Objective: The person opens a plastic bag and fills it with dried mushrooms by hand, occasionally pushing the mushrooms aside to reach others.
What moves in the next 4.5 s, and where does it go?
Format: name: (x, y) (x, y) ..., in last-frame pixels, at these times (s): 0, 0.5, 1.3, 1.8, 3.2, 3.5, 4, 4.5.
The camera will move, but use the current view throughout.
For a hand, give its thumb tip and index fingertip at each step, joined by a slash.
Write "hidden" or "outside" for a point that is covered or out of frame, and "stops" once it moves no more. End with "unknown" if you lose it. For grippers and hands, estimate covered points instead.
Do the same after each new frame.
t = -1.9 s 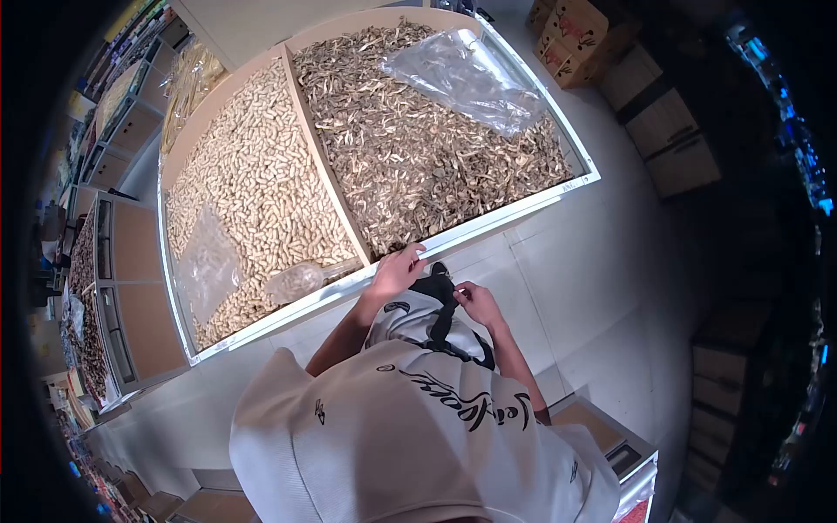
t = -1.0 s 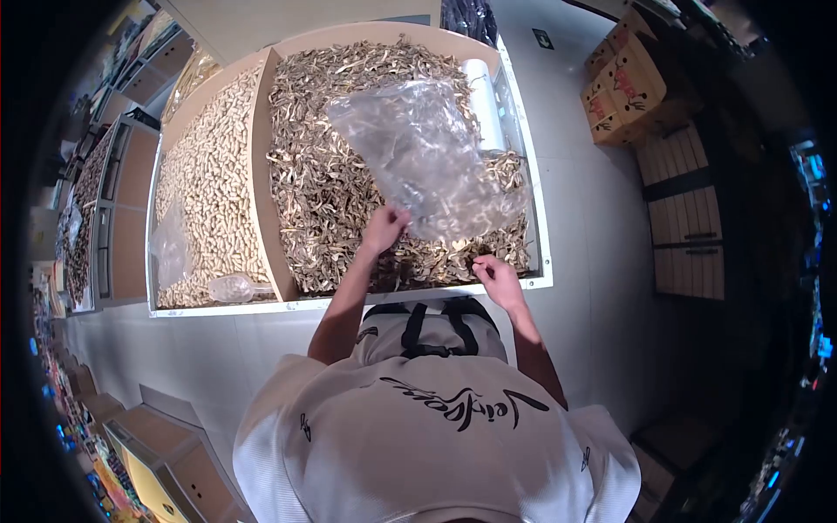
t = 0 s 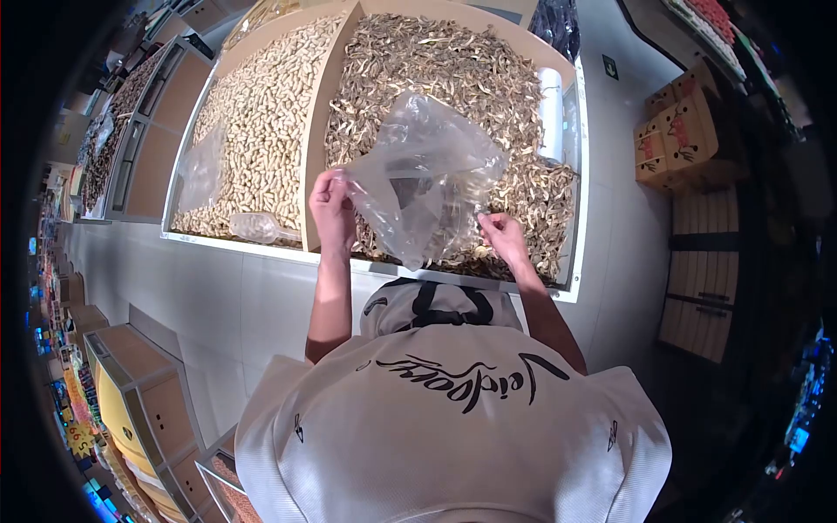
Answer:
large clear plastic bag: (418, 180) (358, 195) (329, 151) (346, 190) (333, 190) (356, 180) (354, 171) (342, 170)
left hand: (341, 178)/(342, 171) (276, 208)/(285, 205) (454, 246)/(462, 247) (339, 280)/(342, 280) (328, 182)/(329, 181) (345, 208)/(328, 183) (294, 163)/(301, 145) (318, 159)/(324, 137)
right hand: (479, 217)/(485, 223) (450, 182)/(463, 167) (281, 41)/(275, 28) (369, 90)/(375, 84) (359, 180)/(349, 148) (424, 196)/(445, 150) (443, 213)/(451, 204) (412, 210)/(421, 186)

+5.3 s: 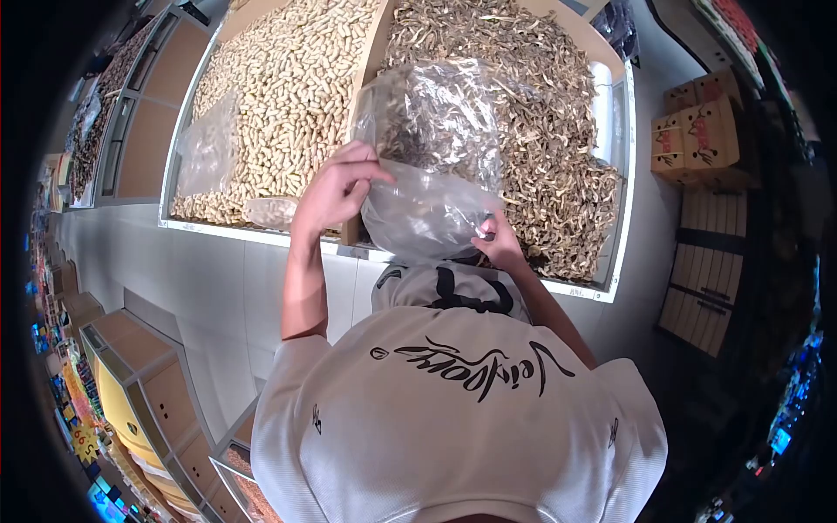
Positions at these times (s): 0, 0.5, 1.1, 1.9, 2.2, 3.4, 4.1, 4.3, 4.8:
large clear plastic bag: (429, 160) (424, 163) (433, 161) (451, 169) (454, 172) (444, 160) (438, 163) (436, 161) (438, 168)
handful of dried mushrooms: hidden hidden hidden hidden hidden hidden hidden (574, 211) (594, 201)
left hand: (360, 184)/(385, 175) (317, 197)/(332, 194) (354, 178)/(376, 166) (395, 255)/(406, 249) (418, 263)/(405, 252) (367, 200)/(338, 189) (386, 183)/(352, 185) (393, 187)/(355, 189) (379, 207)/(369, 208)
right hand: (473, 240)/(486, 204) (489, 238)/(471, 227) (483, 244)/(475, 242) (492, 279)/(484, 265) (554, 225)/(566, 212) (546, 225)/(581, 211) (553, 225)/(581, 214) (551, 225)/(579, 212) (576, 214)/(589, 202)

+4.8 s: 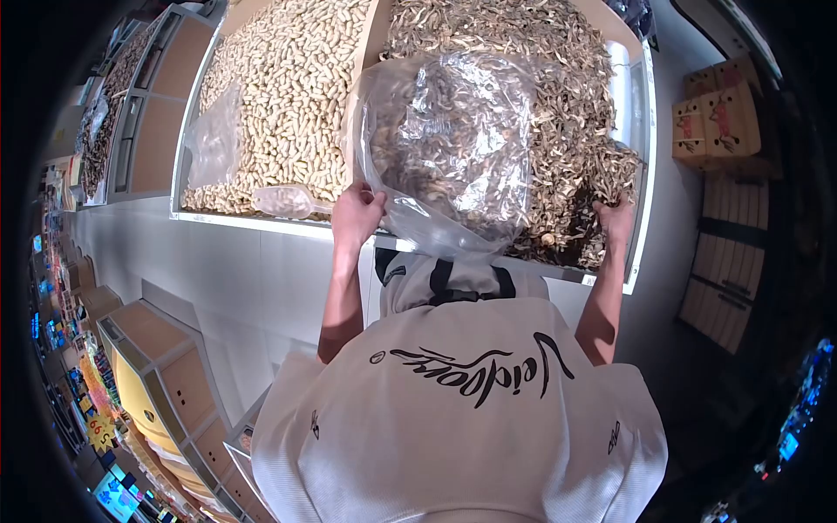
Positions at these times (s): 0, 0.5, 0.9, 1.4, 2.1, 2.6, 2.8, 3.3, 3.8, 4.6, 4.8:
large clear plastic bag: (445, 150) (440, 150) (431, 146) (445, 145) (444, 147) (443, 147) (441, 151) (438, 154) (429, 163) (425, 155) (429, 155)
handful of dried mushrooms: (613, 186) (463, 142) (415, 180) (406, 187) (406, 187) (406, 187) (406, 187) (406, 187) (406, 187) (406, 187) hidden
handful of dried mushrooms: hidden hidden hidden (620, 179) (619, 159) (618, 168) (618, 167) (611, 161) (533, 150) (435, 177) (423, 200)
left hand: (383, 192)/(374, 194) (387, 196)/(377, 205) (376, 196)/(367, 205) (381, 196)/(371, 209) (383, 197)/(372, 210) (381, 189)/(370, 204) (380, 192)/(371, 206) (382, 196)/(373, 209) stops
right hand: (594, 199)/(608, 187) (454, 165)/(468, 137) (422, 200)/(414, 164) (588, 197)/(619, 184) (597, 169)/(626, 162) (596, 179)/(622, 166) (596, 178)/(619, 166) (602, 180)/(629, 159) (531, 163)/(544, 128) (426, 186)/(423, 174) (426, 217)/(413, 201)

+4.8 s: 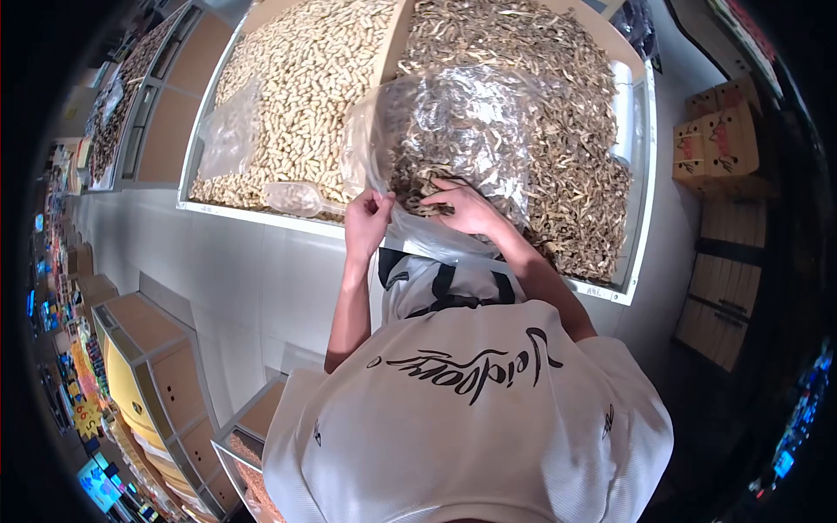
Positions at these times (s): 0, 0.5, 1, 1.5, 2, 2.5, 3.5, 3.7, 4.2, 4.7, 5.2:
large clear plastic bag: (442, 157) (454, 153) (448, 147) (446, 138) (448, 137) (448, 138) (442, 160) (452, 157) (463, 159) stops
handful of dried mushrooms: hidden hidden hidden (569, 24) (573, 35) (580, 44) (420, 189) (451, 190) (441, 189) hidden hidden
left hand: (391, 194)/(385, 210) (395, 194)/(387, 213) (390, 189)/(387, 202) (392, 175)/(389, 185) (396, 169)/(395, 177) (393, 174)/(394, 183) (384, 197)/(385, 208) (384, 194)/(385, 205) (383, 186)/(382, 201) (388, 193)/(386, 208) (391, 190)/(390, 206)
right hand: (434, 218)/(423, 201) (553, 173)/(566, 161) (552, 85)/(579, 72) (558, 29)/(570, 14) (564, 44)/(568, 29) (574, 50)/(579, 33) (419, 210)/(412, 175) (449, 206)/(449, 173) (581, 244)/(613, 229) (569, 258)/(609, 233) (580, 252)/(612, 234)

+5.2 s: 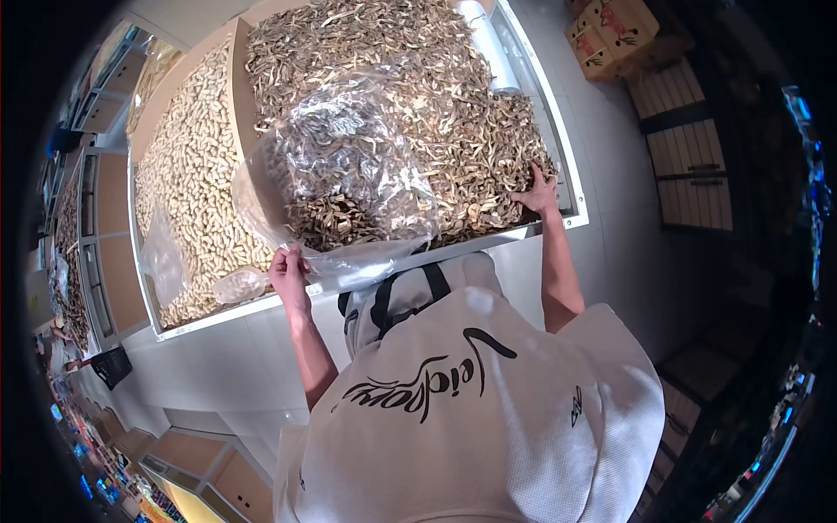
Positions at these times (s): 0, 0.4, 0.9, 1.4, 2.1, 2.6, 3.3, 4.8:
large clear plastic bag: (336, 180) (340, 176) (326, 189) (323, 194) (319, 192) (321, 188) (331, 183) (333, 177)
handful of dried mushrooms: (526, 183) (529, 187) (519, 177) (453, 140) (314, 197) (343, 212) (334, 211) hidden
right hand: (511, 198)/(535, 165) (517, 207)/(531, 175) (524, 187)/(535, 165) (473, 153)/(480, 126) (326, 190)/(328, 192) (355, 209)/(355, 210) (419, 193)/(412, 179) (492, 147)/(515, 132)

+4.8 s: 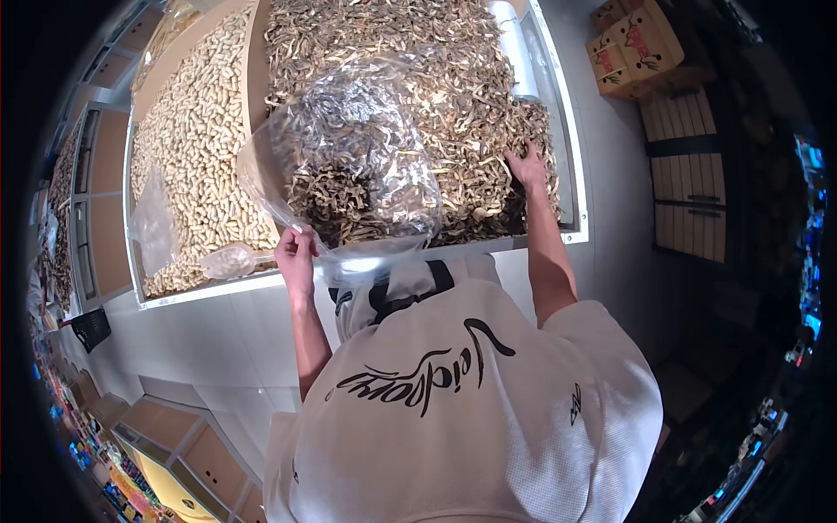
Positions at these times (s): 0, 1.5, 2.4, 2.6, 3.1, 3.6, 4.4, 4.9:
large clear plastic bag: (343, 163) (313, 195) (323, 191) (333, 185) (347, 175) (345, 174) (332, 176) (328, 176)
handful of dried mushrooms: (521, 149) (308, 190) (333, 205) hidden hidden hidden hidden hidden
left hand: (306, 227)/(310, 238) (282, 282)/(281, 274) (244, 340)/(236, 304) (220, 320)/(219, 304) (227, 295)/(228, 282) (228, 297)/(230, 287) (231, 301)/(231, 291) (238, 297)/(237, 287)
right hand: (504, 152)/(529, 141) (315, 203)/(314, 169) (472, 165)/(479, 154) (507, 200)/(535, 172) (484, 224)/(521, 187) (481, 220)/(515, 181) (490, 212)/(519, 178) (487, 209)/(516, 180)

